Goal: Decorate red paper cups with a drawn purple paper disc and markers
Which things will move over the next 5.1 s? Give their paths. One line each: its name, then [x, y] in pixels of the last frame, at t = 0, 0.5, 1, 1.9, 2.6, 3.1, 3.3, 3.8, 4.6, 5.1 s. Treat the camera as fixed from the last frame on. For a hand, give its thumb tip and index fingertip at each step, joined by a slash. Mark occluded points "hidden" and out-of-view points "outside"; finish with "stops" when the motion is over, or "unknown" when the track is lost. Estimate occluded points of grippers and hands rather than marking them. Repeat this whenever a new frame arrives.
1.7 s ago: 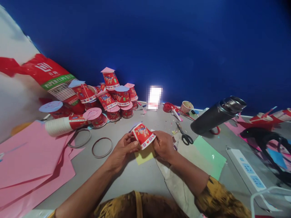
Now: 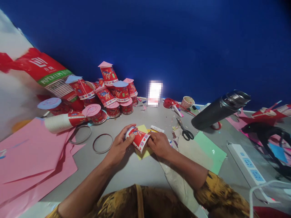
red paper cup with purple disc: [138, 139] [138, 139] [141, 133] [138, 135] [143, 130] [138, 132] [142, 132] [154, 124] [151, 129] [148, 131]
left hand: [136, 133]/[136, 126] [136, 134]/[136, 126] [133, 132]/[129, 121] [140, 141]/[136, 130] [142, 141]/[139, 128] [130, 138]/[132, 127] [138, 143]/[135, 129] [139, 118]/[139, 114] [139, 106]/[147, 108] [143, 113]/[147, 111]
right hand: [147, 138]/[147, 143] [147, 139]/[147, 143] [149, 133]/[145, 131] [145, 142]/[141, 129] [150, 129]/[144, 130] [139, 145]/[143, 145] [148, 136]/[147, 142] [153, 128]/[156, 134] [152, 132]/[152, 136] [151, 132]/[147, 133]

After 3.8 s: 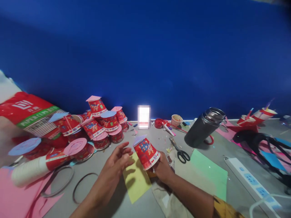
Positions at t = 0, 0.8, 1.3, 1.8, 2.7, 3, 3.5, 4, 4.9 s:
red paper cup with purple disc: [146, 152] [143, 160] [140, 164] [141, 168] [142, 168] [143, 168] [143, 169] [143, 153] [130, 167]
left hand: [127, 151]/[129, 144] [127, 138]/[137, 136] [131, 145]/[137, 139] [138, 151]/[143, 145] [137, 150]/[143, 149] [137, 150]/[143, 148] [139, 153]/[143, 145] [138, 156]/[132, 142] [127, 177]/[119, 155]
right hand: [145, 159]/[150, 164] [145, 163]/[146, 167] [144, 163]/[140, 165] [143, 163]/[141, 168] [143, 163]/[141, 168] [142, 163]/[140, 167] [142, 164]/[140, 167] [145, 158]/[143, 155] [144, 159]/[138, 154]

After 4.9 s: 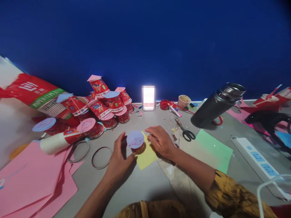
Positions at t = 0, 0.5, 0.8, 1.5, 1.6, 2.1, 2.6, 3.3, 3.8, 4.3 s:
left hand: [134, 150]/[125, 132] [127, 144]/[130, 132] [128, 142]/[132, 132] [131, 141]/[135, 132] [131, 141]/[134, 132] [128, 138]/[131, 132] [130, 142]/[128, 130] [133, 146]/[131, 131] [127, 140]/[131, 135] [139, 150]/[127, 130]
right hand: [149, 136]/[143, 131] [141, 140]/[136, 131] [140, 140]/[135, 131] [137, 143]/[135, 130] [137, 144]/[135, 131] [141, 138]/[137, 126] [145, 135]/[138, 128] [143, 136]/[137, 129] [143, 137]/[139, 131] [148, 133]/[144, 127]

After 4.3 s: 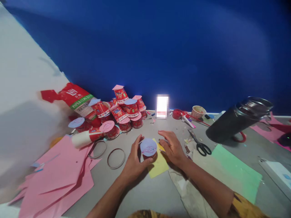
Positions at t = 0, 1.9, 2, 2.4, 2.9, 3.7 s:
red paper cup with purple disc: [149, 150] [65, 139] stops
light yellow paper sheet: [157, 163] [157, 163] [157, 163] [157, 163] [155, 154] [149, 134]
right hand: [162, 140]/[158, 134] [163, 142]/[160, 140] [163, 141]/[161, 140] [165, 139]/[162, 139] [165, 139]/[162, 140] [171, 150]/[173, 148]

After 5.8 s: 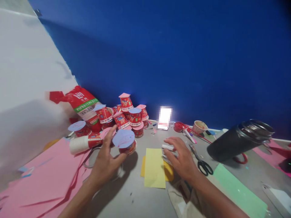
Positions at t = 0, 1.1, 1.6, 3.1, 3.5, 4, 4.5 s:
red paper cup with purple disc: [125, 142] [138, 148] [138, 149] [138, 150] [138, 149] [138, 148] [129, 143]
left hand: [130, 147]/[116, 126] [140, 154]/[133, 135] [134, 146]/[135, 141] [134, 144]/[137, 139] [133, 144]/[136, 137] [134, 145]/[135, 139] [130, 144]/[118, 127]
right hand: [166, 148]/[163, 142] [142, 146]/[140, 137] [142, 145]/[138, 139] [141, 145]/[137, 139] [142, 145]/[137, 137] [141, 146]/[138, 138] [150, 140]/[148, 134]

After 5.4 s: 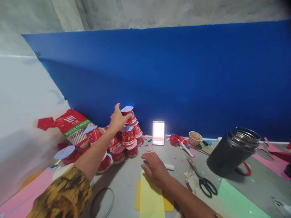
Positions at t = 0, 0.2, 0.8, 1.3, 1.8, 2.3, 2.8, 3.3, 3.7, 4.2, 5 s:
left hand: [131, 114]/[120, 104] [130, 115]/[118, 104] [83, 148]/[82, 144] outside [53, 191]/[53, 187] [56, 187]/[57, 190] unknown
right hand: [143, 166]/[140, 160] [143, 167]/[140, 161] [144, 166]/[141, 161] [144, 169]/[142, 167] [144, 168]/[142, 169] [144, 169]/[142, 169] [144, 169]/[141, 169] [138, 187]/[136, 169] [159, 199]/[163, 167] [160, 205]/[162, 173] [167, 194]/[166, 171]

